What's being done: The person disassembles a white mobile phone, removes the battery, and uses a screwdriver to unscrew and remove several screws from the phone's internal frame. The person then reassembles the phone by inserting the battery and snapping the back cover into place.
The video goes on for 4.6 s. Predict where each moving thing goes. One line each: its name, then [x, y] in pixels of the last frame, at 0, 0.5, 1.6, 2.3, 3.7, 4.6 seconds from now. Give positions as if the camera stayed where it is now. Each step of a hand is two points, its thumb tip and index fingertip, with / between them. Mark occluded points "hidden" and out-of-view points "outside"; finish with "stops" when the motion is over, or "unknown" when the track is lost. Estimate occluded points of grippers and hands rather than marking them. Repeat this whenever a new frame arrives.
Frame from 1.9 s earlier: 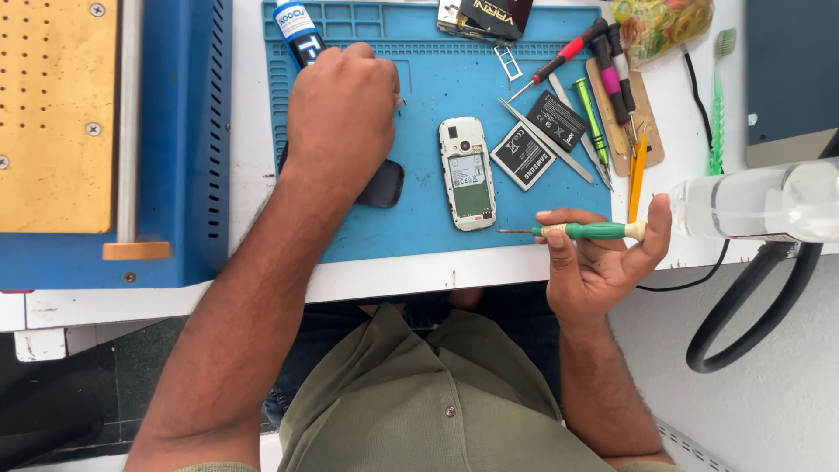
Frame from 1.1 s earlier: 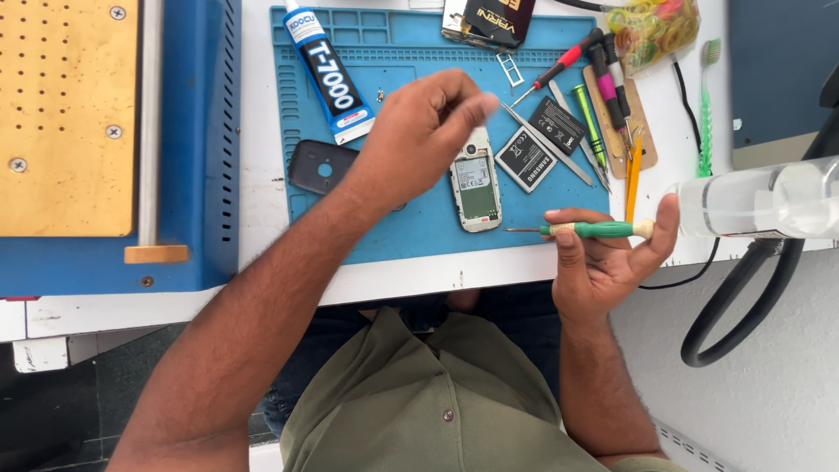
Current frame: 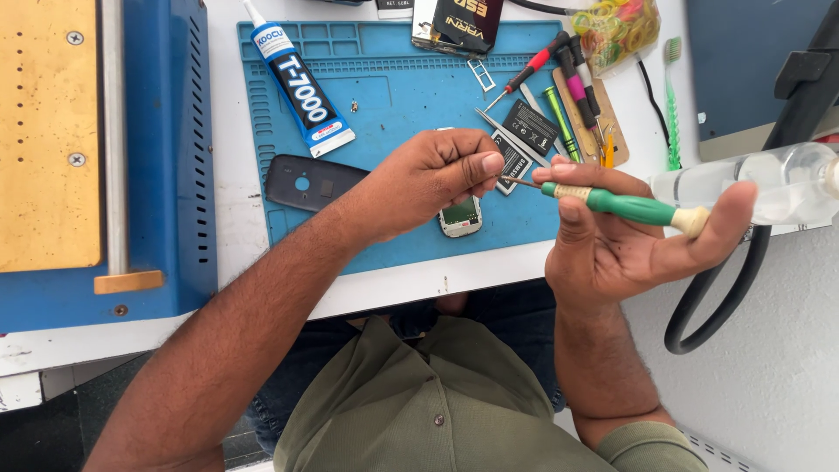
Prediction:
green and cream precision screwdriver: [616, 205] [606, 193] [603, 183] [571, 173] [583, 173] [571, 177]
white mobile phone with open back: [456, 198] [456, 198] [456, 198] [463, 183] [476, 185] [473, 186]
left hand: [498, 156]/[489, 190] [498, 155]/[491, 185] [497, 152]/[494, 179] [464, 171]/[458, 169] [467, 185]/[479, 178] [471, 191]/[475, 185]
right hand: [570, 207]/[727, 205] [562, 198]/[704, 185] [572, 180]/[714, 173] [544, 176]/[650, 151] [560, 174]/[662, 152] [547, 178]/[647, 151]

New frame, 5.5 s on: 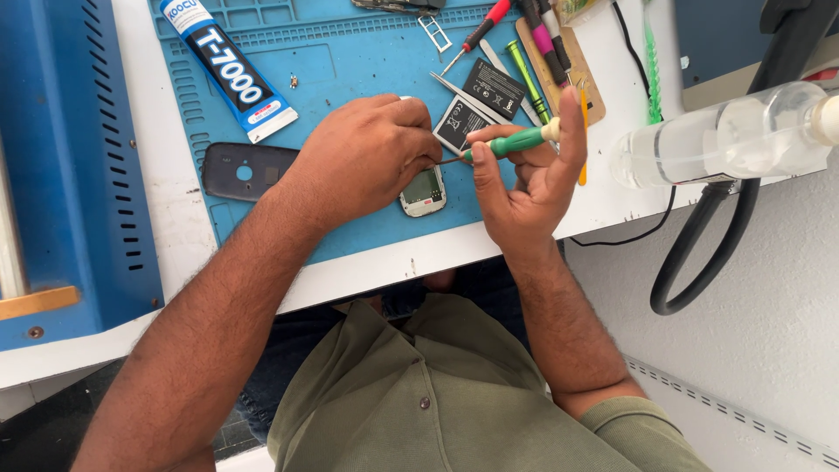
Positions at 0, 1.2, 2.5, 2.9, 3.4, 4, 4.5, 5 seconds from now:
green and cream precision screwdriver: [509, 143] [518, 141] [464, 168] [460, 181] [468, 195] stops
left hand: [429, 167]/[434, 159] [431, 166]/[433, 155] [404, 102]/[395, 97] [405, 104]/[395, 94] [407, 107]/[395, 98] stops
right hand: [484, 147]/[570, 99] [498, 144]/[582, 98] [444, 174]/[447, 155] [445, 179]/[441, 160] [448, 180]/[444, 164] [446, 181]/[441, 170] [449, 179]/[440, 165] [450, 179]/[439, 162]

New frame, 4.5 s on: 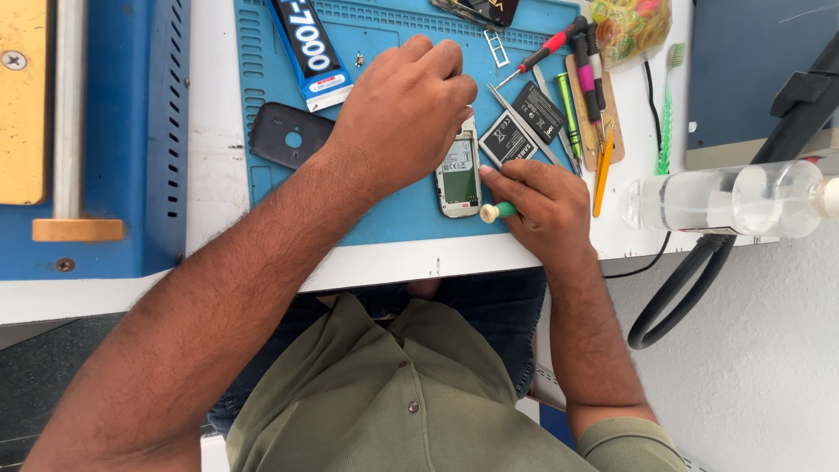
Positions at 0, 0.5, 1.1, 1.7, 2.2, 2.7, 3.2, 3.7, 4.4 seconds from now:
green and cream precision screwdriver: [503, 210] [503, 207] [507, 220] [506, 225] [590, 187] [582, 164] [545, 177] [540, 177] [531, 167]
left hand: [469, 110]/[456, 97] [468, 115]/[459, 101] [474, 167]/[471, 161] [474, 174]/[481, 159] [473, 171]/[478, 162] [474, 175]/[482, 167] [477, 168]/[484, 163] [479, 170]/[484, 162] [477, 164]/[481, 156]
right hand: [485, 187]/[483, 171] [486, 187]/[483, 169] [494, 201]/[484, 174] [490, 205]/[478, 174] [550, 166]/[564, 136] [547, 168]/[655, 144] [512, 179]/[591, 162] [513, 178]/[583, 163] [507, 173]/[578, 144]

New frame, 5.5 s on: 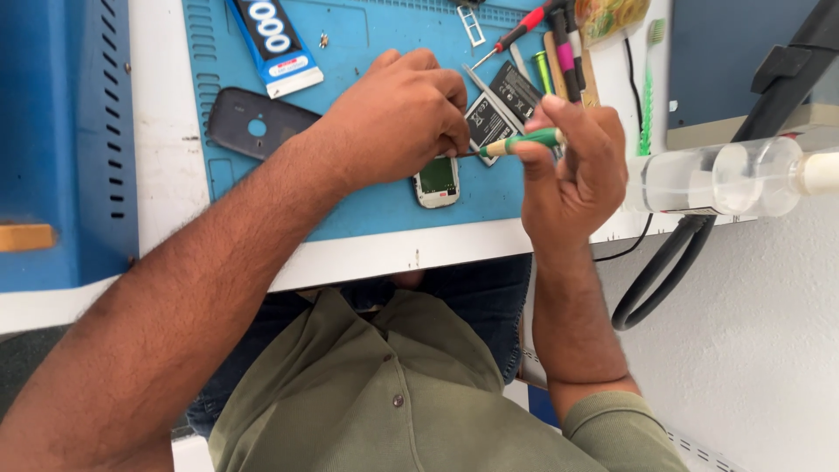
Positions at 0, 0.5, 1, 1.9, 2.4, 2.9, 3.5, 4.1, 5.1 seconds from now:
green and cream precision screwdriver: [518, 143] [523, 129] [519, 128] [532, 129] [548, 11] [510, 54] [498, 64] stops
white mobile phone with open back: [434, 156] [431, 155] [433, 154] [436, 148] [445, 142] [436, 159] stops
left hand: [454, 153]/[460, 148] [452, 152]/[461, 148] [450, 155]/[462, 145] [456, 122]/[470, 115] [445, 120]/[429, 80] [435, 157]/[428, 99] stops
right hand: [499, 147]/[552, 95] [524, 138]/[560, 80] [510, 135]/[555, 76] [512, 135]/[596, 71] [523, 28]/outside [489, 68]/[550, 10] [474, 80]/[523, 20] [480, 77]/[534, 19] [473, 80]/[533, 10]

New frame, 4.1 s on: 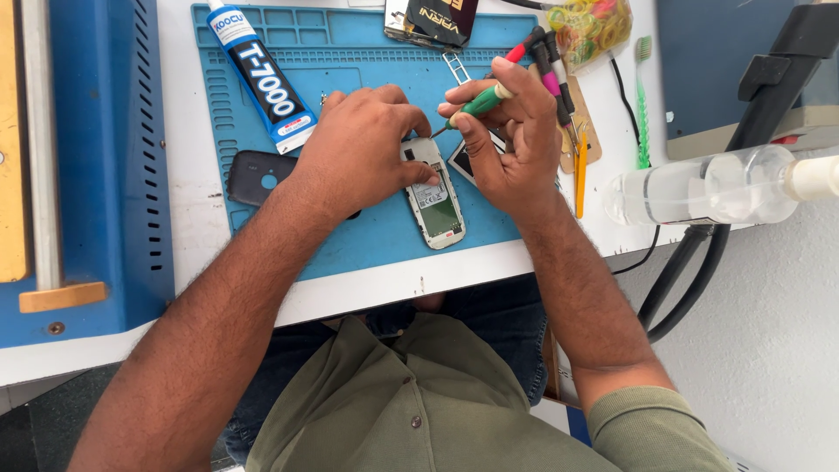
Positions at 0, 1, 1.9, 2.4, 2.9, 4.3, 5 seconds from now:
green and cream precision screwdriver: [475, 106] [472, 103] [461, 98] [480, 97] [734, 126] [531, 163] [546, 128]
left hand: [431, 185]/[420, 139] [434, 187]/[419, 139] [433, 183]/[419, 138] [433, 187]/[421, 138] [437, 183]/[420, 141] [385, 115]/[374, 118] [426, 139]/[421, 145]
right hand: [461, 118]/[499, 68] [454, 122]/[497, 60] [434, 115]/[469, 54] [468, 103]/[512, 48] [706, 139]/outside [499, 183]/[529, 121] [509, 138]/[638, 99]

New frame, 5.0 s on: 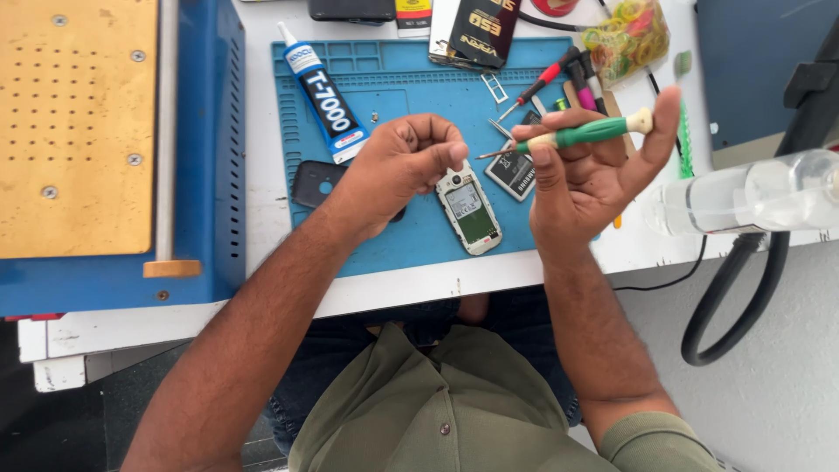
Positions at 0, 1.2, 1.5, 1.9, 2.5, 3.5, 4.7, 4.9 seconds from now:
green and cream precision screwdriver: [577, 135] [638, 113] [621, 125] [604, 140] [589, 145] [580, 135] [506, 223] [499, 219]
left hand: [465, 148]/[461, 153] [494, 169]/[501, 162] [487, 146]/[465, 147] [482, 142]/[478, 155] [479, 134]/[477, 165] [471, 129]/[465, 137] [467, 207]/[448, 164] [464, 203]/[450, 166]
right hand: [542, 144]/[666, 105] [609, 119]/[737, 104] [585, 133]/[714, 113] [572, 145]/[710, 130] [554, 151]/[685, 131] [548, 144]/[669, 110] [489, 230]/[544, 206] [491, 232]/[529, 201]

